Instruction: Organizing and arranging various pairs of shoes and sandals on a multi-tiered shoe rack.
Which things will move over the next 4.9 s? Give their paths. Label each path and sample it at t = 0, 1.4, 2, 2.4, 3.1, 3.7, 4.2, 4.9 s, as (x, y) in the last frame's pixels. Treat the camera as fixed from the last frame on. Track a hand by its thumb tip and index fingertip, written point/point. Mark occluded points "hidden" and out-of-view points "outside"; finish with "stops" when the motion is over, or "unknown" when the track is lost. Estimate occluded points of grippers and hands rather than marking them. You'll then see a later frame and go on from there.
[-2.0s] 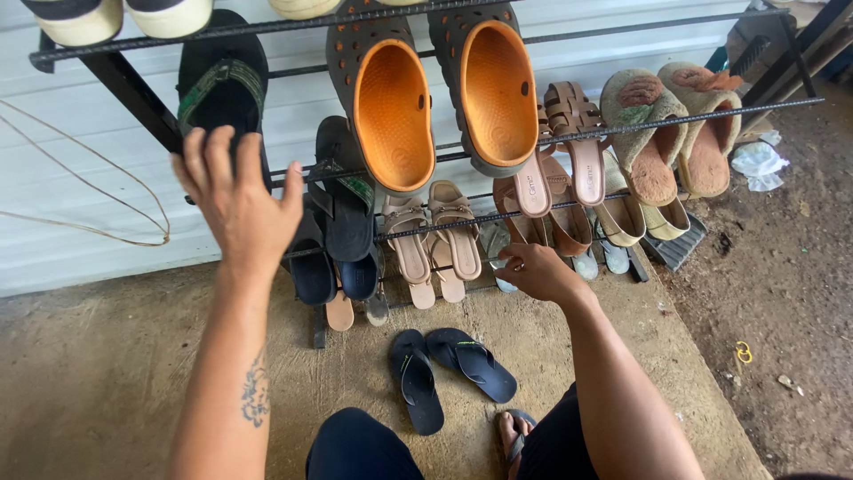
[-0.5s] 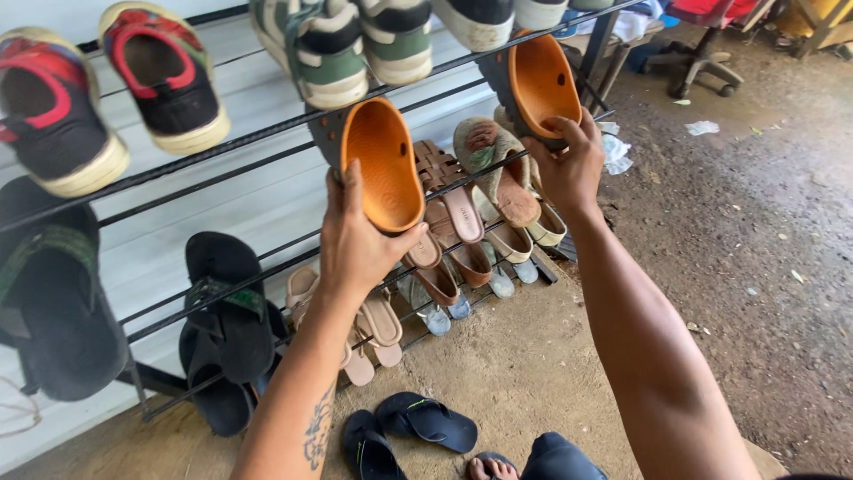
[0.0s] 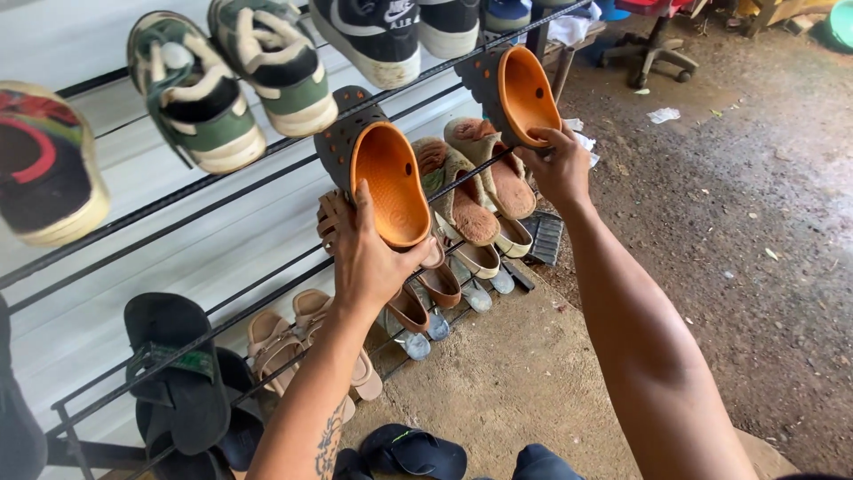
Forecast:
gray clog with orange lining: (378, 171) (438, 137) stops
gray clog with orange lining: (517, 93) (492, 111) stops
black flip-flop with thin strap: (349, 468) (349, 468) (349, 468) outside outside outside outside (190, 253)
left hand: (430, 240)/(356, 178) (484, 266)/(443, 229) outside/(345, 468) outside outside outside outside/(353, 477) (169, 253)/(178, 247)
right hand: (518, 151)/(531, 131) (494, 269)/(507, 256) (414, 372)/(416, 358) (403, 380)/(406, 364) (405, 379)/(409, 364) (389, 385)/(390, 367) (389, 379)/(389, 367) (379, 394)/(379, 375)

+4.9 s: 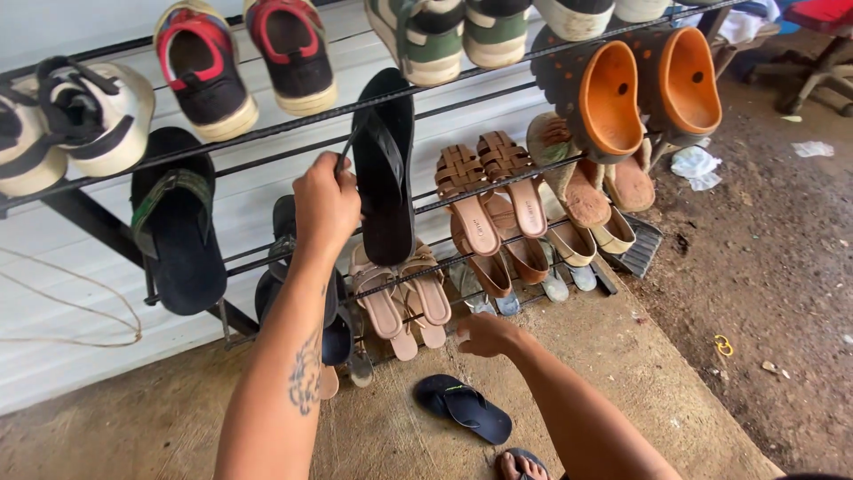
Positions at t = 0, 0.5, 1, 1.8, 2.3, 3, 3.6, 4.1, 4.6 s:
black flip-flop with thin strap: (384, 167) (390, 156) (392, 157) (403, 173) (392, 167) (405, 170) (399, 168) (400, 165) (407, 158)
black flip-flop with thin strap: (462, 407) (462, 407) (462, 407) (453, 397) (453, 396) (506, 203) (467, 147) (448, 143) (458, 133)
left hand: (343, 167)/(349, 165) (350, 152)/(352, 161) (373, 152)/(355, 148) (376, 152)/(342, 136) (381, 167)/(348, 150) (390, 178)/(363, 161) (380, 177)/(359, 161) (383, 173)/(361, 157) (398, 179)/(371, 153)
right hand: (458, 349)/(459, 333) (489, 347)/(492, 332) (484, 351)/(488, 338) (467, 441)/(478, 381) (487, 423)/(468, 367) (523, 250)/(551, 183) (457, 168)/(506, 134) (440, 169)/(486, 133) (443, 162)/(492, 122)

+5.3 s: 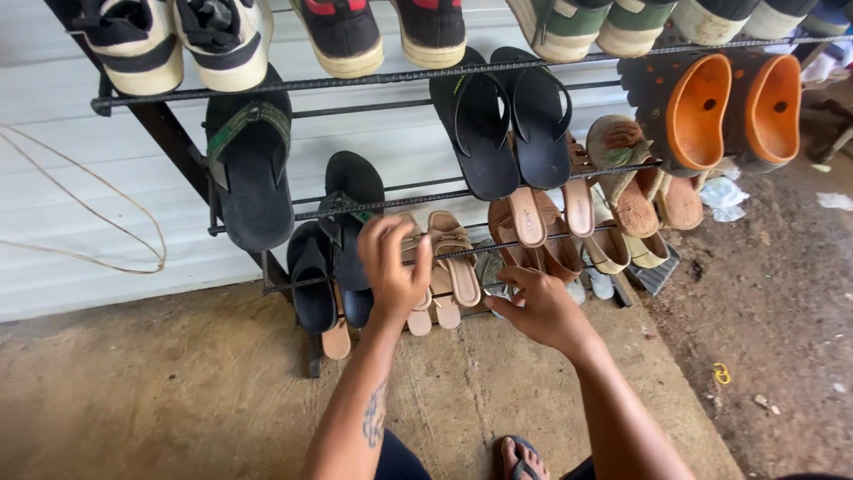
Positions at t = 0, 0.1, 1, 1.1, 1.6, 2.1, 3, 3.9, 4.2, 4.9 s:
black flip-flop with thin strap: (534, 119) (534, 119) (534, 119) (534, 119) (534, 119) (534, 119) (534, 119) (534, 119) (534, 119) (526, 136)
black flip-flop with wide green strap: (353, 213) (353, 213) (369, 321) (367, 324) (370, 132) (362, 127) (360, 146) stops
black flip-flop with wide green strap: (252, 160) (252, 160) (252, 160) (252, 160) (252, 160) (252, 160) (261, 147) (270, 147) (271, 141) (284, 157)
left hand: (427, 237)/(413, 227) (399, 258)/(383, 249) (383, 379)/(345, 353) (379, 390)/(341, 360) (378, 198)/(347, 168) (376, 186)/(342, 160) (313, 202)/(251, 162) (326, 199)/(265, 165) (328, 195)/(266, 157) (499, 219)/(478, 157)
right hand: (488, 304)/(501, 278) (486, 306)/(499, 276) (475, 311)/(488, 286) (474, 312)/(482, 288) (447, 311)/(454, 287) (447, 310)/(458, 284) (353, 212)/(380, 154) (353, 216)/(378, 156) (393, 209)/(415, 158) (519, 192)/(562, 160)

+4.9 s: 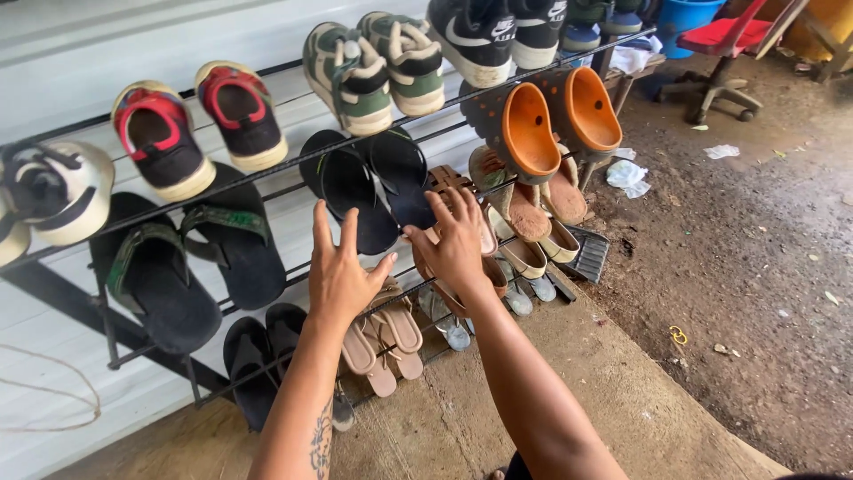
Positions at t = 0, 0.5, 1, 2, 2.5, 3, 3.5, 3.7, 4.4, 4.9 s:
beige strappy sandal: (357, 344) (357, 344) (357, 344) (357, 344) (357, 344) (357, 344) (339, 319) (337, 316) (342, 315) (338, 289)
beige strappy sandal: (397, 317) (397, 317) (397, 317) (397, 317) (397, 317) (397, 317) (383, 302) (380, 298) (381, 302) (384, 285)
left hand: (394, 256)/(355, 210) (397, 249)/(346, 208) (397, 248)/(346, 205) (401, 248)/(341, 201) (373, 329)/(347, 307) (336, 359)/(326, 319) (385, 358)/(344, 342) (384, 350)/(333, 338) (382, 354)/(336, 336) (407, 378)/(372, 361)
right hand: (407, 227)/(434, 189) (414, 234)/(431, 198) (412, 233)/(428, 198) (495, 191)/(503, 172) (491, 254)/(491, 265) (485, 296)/(487, 293) (415, 340)/(425, 323) (399, 350)/(407, 303) (391, 349)/(406, 305) (390, 342)/(408, 321)

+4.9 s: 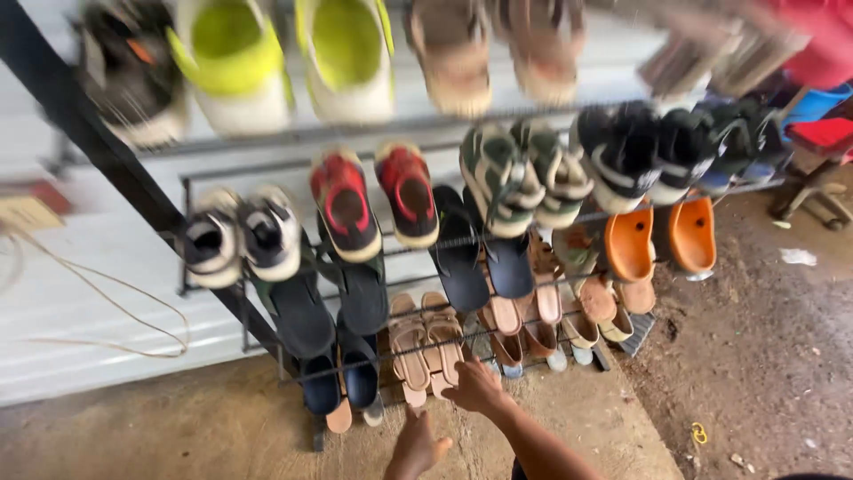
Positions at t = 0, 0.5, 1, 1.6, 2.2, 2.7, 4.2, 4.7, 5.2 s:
pink slide sandal: (806, 47) (806, 47) (806, 47) (806, 47) (806, 47) (801, 14) outside (816, 170) (739, 204)
left hand: (449, 434)/(420, 403) (422, 367)/(405, 361) (476, 253)/(446, 329) (411, 168)/(400, 177) (522, 139)/(501, 147) (526, 146)/(496, 160) outside outside outside/(796, 254)
right hand: (442, 396)/(461, 379) (475, 342)/(495, 338) outside outside outside outside outside outside outside

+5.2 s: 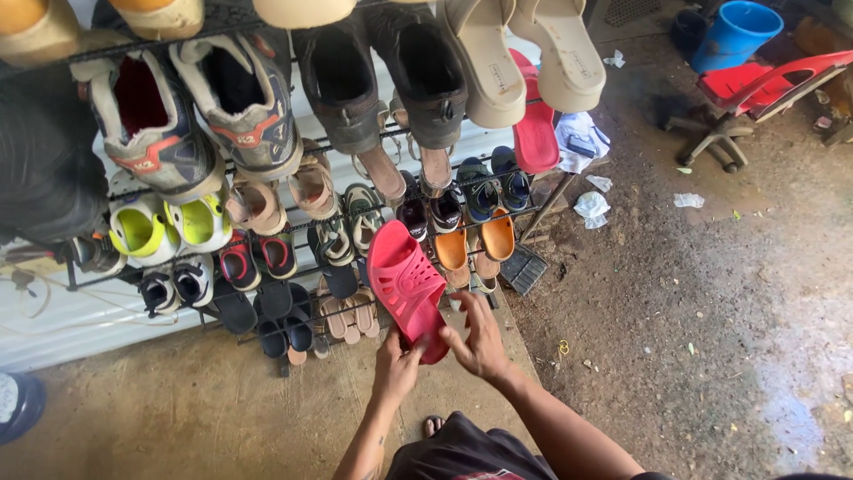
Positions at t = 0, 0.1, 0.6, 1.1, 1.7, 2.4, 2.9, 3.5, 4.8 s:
pink slide sandal: (408, 289) (403, 294) (393, 335) (333, 375) (255, 357) (254, 334) stops
left hand: (425, 335)/(412, 319) (420, 339)/(409, 322) (402, 371)/(390, 358) (331, 407)/(321, 401) (248, 385)/(252, 383) (247, 342)/(241, 341) (249, 336)/(242, 336) (283, 357)/(288, 354) (324, 308)/(327, 309)
right hand: (440, 333)/(453, 297) (441, 320)/(452, 289) (407, 362)/(411, 350) (342, 400)/(351, 408) (279, 404)/(292, 396) (301, 364)/(307, 359) (305, 366)/(310, 364) (321, 340)/(327, 333) (506, 167)/(545, 156)

